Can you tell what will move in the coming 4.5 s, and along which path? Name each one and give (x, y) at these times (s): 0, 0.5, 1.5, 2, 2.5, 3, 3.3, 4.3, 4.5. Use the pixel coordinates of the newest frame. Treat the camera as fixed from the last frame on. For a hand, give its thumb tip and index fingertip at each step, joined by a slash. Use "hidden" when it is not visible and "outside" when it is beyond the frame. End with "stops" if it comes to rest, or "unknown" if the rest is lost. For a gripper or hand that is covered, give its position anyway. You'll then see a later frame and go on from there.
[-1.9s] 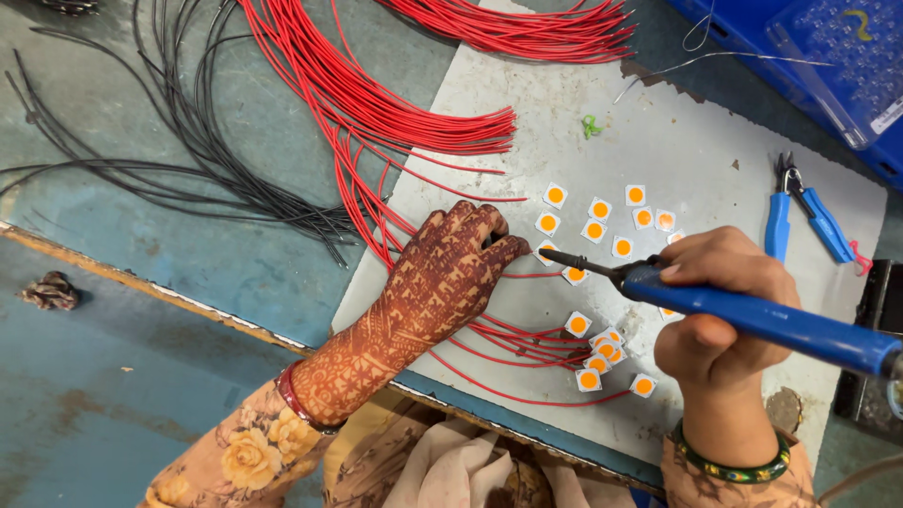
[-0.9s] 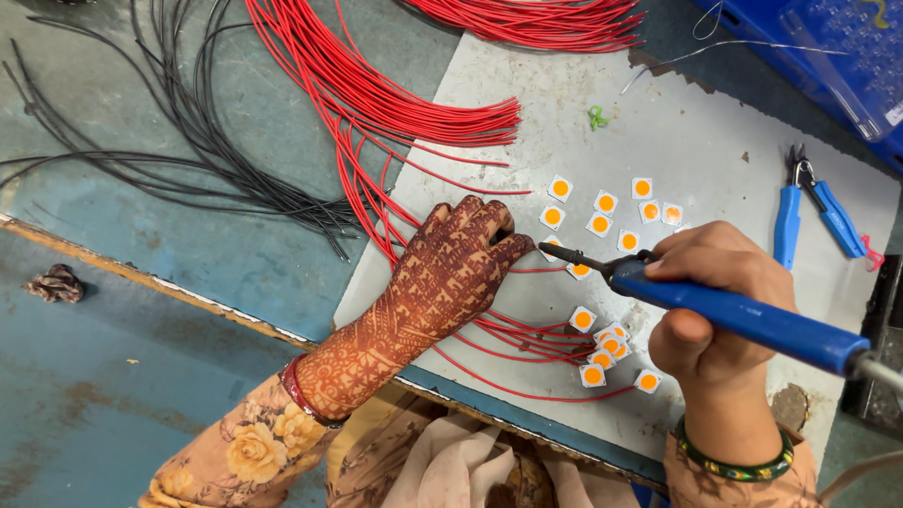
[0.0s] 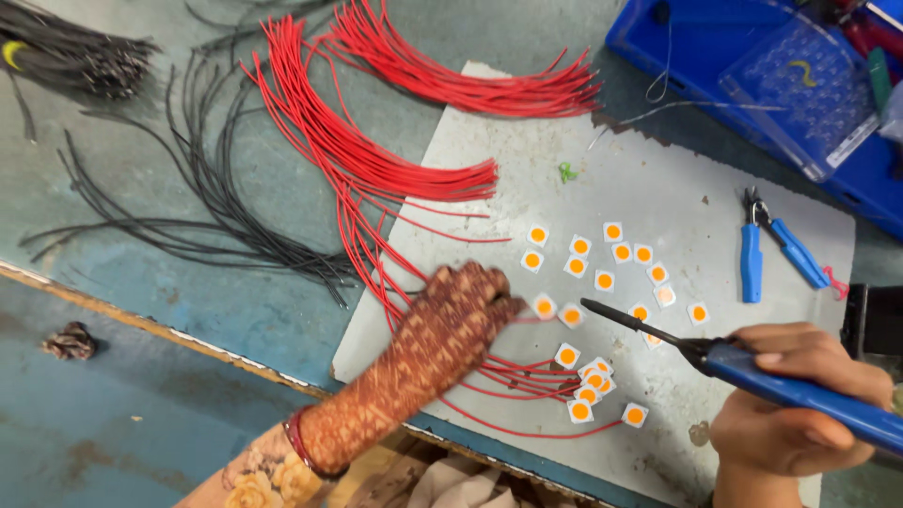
blue soldering iron: (769, 382) (786, 374) (790, 334) (664, 300) (661, 302) (645, 306) (648, 307) (810, 362) (799, 367)
white and orange LED chip: (545, 306) (567, 334) stops
white and orange LED chip: (571, 315) (592, 347) stops
left hand: (497, 324)/(517, 306) (502, 267)/(514, 245) (496, 284)/(503, 260) (500, 277)/(510, 258) (496, 276)/(510, 260) (499, 277)/(512, 263) (503, 279)/(516, 263) (502, 280)/(521, 251) (514, 248)/(516, 216)
right hand: (827, 445)/(791, 364) (868, 440)/(832, 372) (845, 418)/(832, 335) (650, 319)/(649, 270) (644, 316)/(646, 271) (616, 315)/(624, 276) (623, 320)/(634, 275) (902, 430)/(829, 372) (892, 437)/(838, 375)

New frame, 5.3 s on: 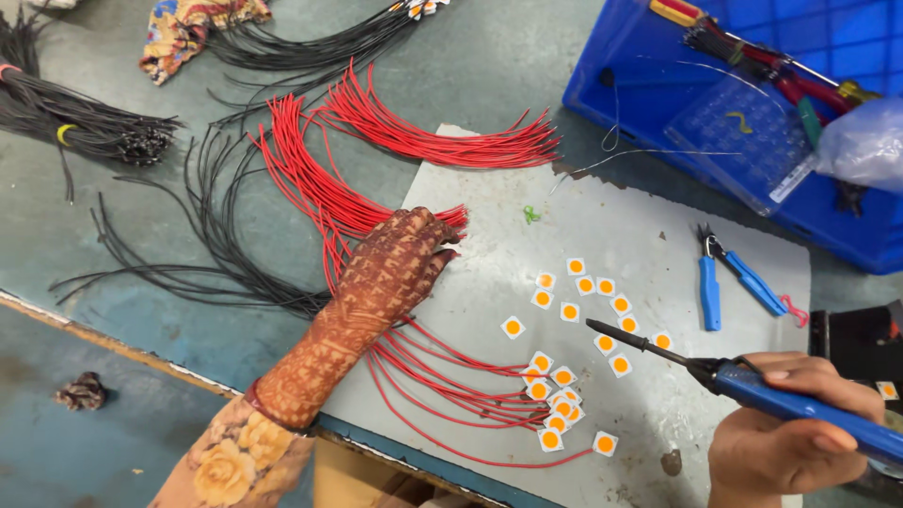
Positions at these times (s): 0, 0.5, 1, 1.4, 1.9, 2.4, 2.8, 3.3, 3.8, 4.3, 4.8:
blue soldering iron: (755, 391) (759, 398) (643, 368) (638, 367) (630, 365) (646, 387) (745, 393) (798, 440) (863, 448) (840, 420) (827, 408)
white and orange LED chip: (512, 327) (512, 327) (512, 327) (512, 327) (512, 327) (512, 327) (512, 327) (536, 361) (563, 396) stops
white and orange LED chip: (619, 364) (619, 364) (619, 364) (619, 364) (619, 364) (619, 364) (619, 364) (619, 364) (619, 364) (543, 342) (521, 334)
white and orange LED chip: (604, 343) (604, 343) (604, 343) (604, 343) (604, 343) (604, 343) (604, 343) (604, 343) (604, 343) (518, 341) hidden
thin red wire: (360, 233) (393, 287) (399, 302) (401, 305) (402, 304) (402, 305) (402, 306) (409, 338) hidden hidden hidden
left hand: (445, 258)/(449, 235) (481, 316)/(485, 300) (487, 348)/(495, 329) (485, 349)/(497, 328) (484, 349)/(500, 326) (486, 349)/(501, 326) (482, 350)/(498, 325) (485, 399)/(506, 365) (542, 378)/(561, 357) (498, 376)/(532, 349) (490, 347)/(517, 322)
right hand: (834, 444)/(789, 394) (848, 461)/(803, 391) (626, 392)/(641, 333) (626, 393)/(641, 336) (611, 390)/(626, 334) (633, 419)/(645, 348) (812, 463)/(801, 388) outside/(828, 443) outside outside/(865, 434) (888, 472)/(834, 419)

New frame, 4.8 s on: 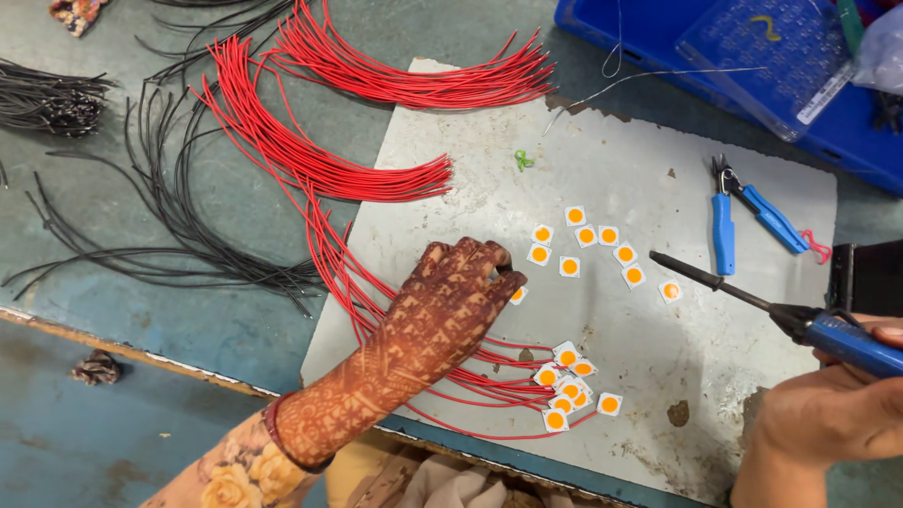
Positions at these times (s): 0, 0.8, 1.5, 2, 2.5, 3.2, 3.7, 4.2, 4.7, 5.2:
blue soldering iron: (842, 343) (851, 342) (847, 335) (842, 336) (835, 339) (837, 341) (858, 341) (902, 348) (733, 378) (690, 399)
white and orange LED chip: (518, 294) (537, 326) (522, 320) stops
white and orange LED chip: hidden hidden (486, 287) (493, 282) (522, 293) stops
thin red wire: hidden hidden hidden hidden hidden hidden (320, 170) (383, 253) (387, 258) (388, 258)
left hand: (487, 306)/(514, 277) (513, 339)/(531, 312) (453, 288)/(457, 268) (484, 297)/(485, 275) (509, 300)/(500, 275) (447, 233)/(450, 204) (409, 196)/(409, 177) (492, 313)/(502, 297) (485, 327)/(508, 310) (485, 328)/(510, 312)
right hand: outside/(848, 353) outside/(849, 361) outside/(833, 352) (902, 383)/(826, 352) (895, 381)/(825, 366) (891, 390)/(821, 363) outside/(834, 354) outside/(854, 375) (779, 422)/(775, 353) (686, 436)/(693, 359)

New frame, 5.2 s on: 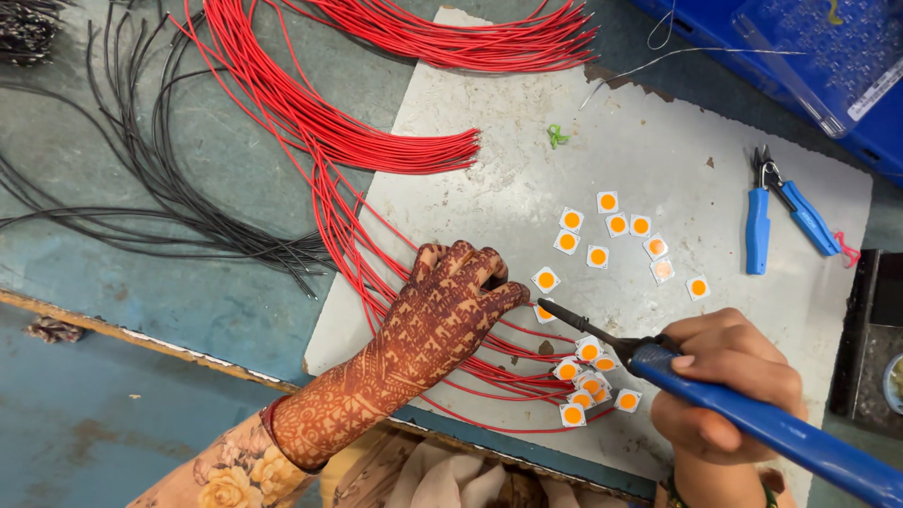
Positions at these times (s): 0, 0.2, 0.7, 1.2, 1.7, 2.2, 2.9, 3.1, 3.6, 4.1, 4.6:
blue soldering iron: (717, 401) (716, 402) (706, 402) (675, 405) (754, 368) (772, 350) (767, 344) (784, 347) (854, 347) (734, 355) (720, 370)
white and orange LED chip: (545, 312) (545, 312) (545, 312) (545, 312) (545, 312) (569, 332) stops
thin red wire: (397, 233) (397, 233) (399, 234) (401, 233) (399, 230) (412, 264) (436, 283) (436, 283) (436, 283) hidden hidden
thin red wire: hidden hidden hidden hidden hidden hidden (330, 127) (334, 127) (351, 142) (402, 219) (410, 227)
left hand: (493, 311)/(520, 296) (492, 310)/(520, 296) (492, 308)/(522, 295) (500, 309)/(525, 296) (498, 308)/(524, 296) (513, 339)/(530, 314) (432, 149)/(427, 135) (433, 156)/(426, 137) (456, 182)/(461, 149) (498, 286)/(518, 277) (497, 296)/(519, 284)
right hand: (716, 440)/(717, 358) (709, 437)/(709, 358) (695, 431)/(696, 354) (648, 438)/(658, 360) (777, 428)/(816, 352) (836, 409)/(799, 344) (835, 400)/(804, 331) (886, 415)/(834, 340) outside/(897, 348) (745, 404)/(744, 322) (745, 426)/(729, 336)

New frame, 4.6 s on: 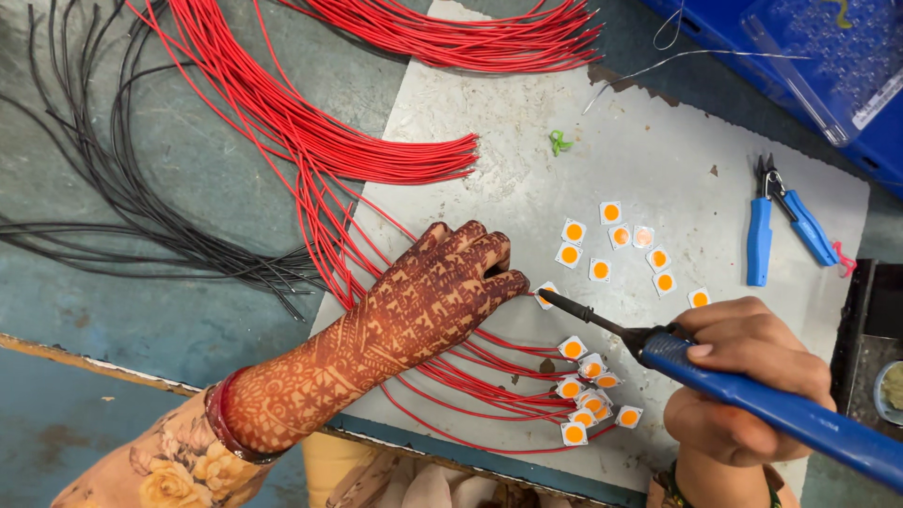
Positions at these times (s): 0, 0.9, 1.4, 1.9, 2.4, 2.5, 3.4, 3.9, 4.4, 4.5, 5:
blue soldering iron: (722, 384) (721, 384) (718, 385) (709, 388) (735, 410) (763, 411) (818, 386) (830, 368) (807, 336) (808, 336) (820, 337)
white and orange LED chip: (600, 270) (600, 270) (600, 270) (600, 270) (600, 270) (600, 270) (600, 270) (551, 291) stops
left hand: (491, 301)/(513, 288) (490, 299)/(516, 284) (490, 299)/(514, 282) (495, 296)/(520, 280) (498, 295)/(523, 278) (497, 295)/(521, 277) (532, 291)/(542, 263) (502, 278)/(526, 274) (480, 225)/(500, 201) (435, 180)/(444, 148) (426, 173)/(423, 147)
right hand: (750, 445)/(730, 347) (750, 448)/(727, 347) (738, 446)/(713, 346) (705, 431)/(700, 339) (746, 389)/(756, 381) (780, 393)/(786, 393) (851, 462)/(848, 398) (856, 440)/(828, 376) (823, 387)/(789, 341) (821, 385)/(788, 341) (841, 385)/(817, 346)

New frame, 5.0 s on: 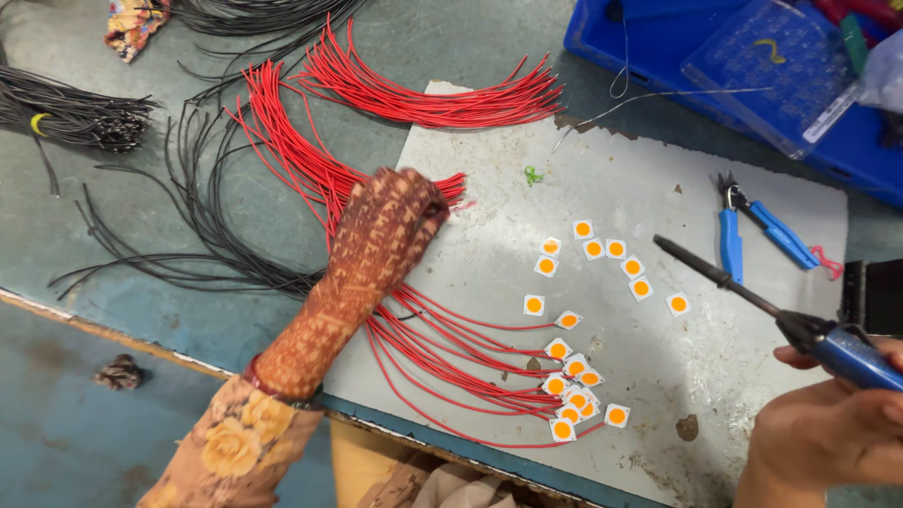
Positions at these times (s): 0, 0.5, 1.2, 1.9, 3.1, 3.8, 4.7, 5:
blue soldering iron: (844, 356) (768, 373) (713, 387) (707, 371) (680, 368) (635, 385) (839, 385) (826, 389)
thin red wire: (350, 188) (400, 250) (417, 301) (417, 294) (422, 293) (428, 292) hidden hidden
left hand: (440, 219)/(436, 198) (496, 302)/(498, 284) (501, 359)/(518, 329) (496, 342)/(515, 314) (501, 343)/(521, 310) (504, 343)/(525, 304) (489, 339)/(513, 310) (431, 295)/(437, 263)
right hand: (870, 404)/(848, 368) (798, 406)/(806, 350) (719, 432)/(709, 349) (683, 410)/(698, 344) (648, 399)/(664, 337) (592, 407)/(622, 344) (860, 450)/(848, 388) (837, 449)/(822, 392)

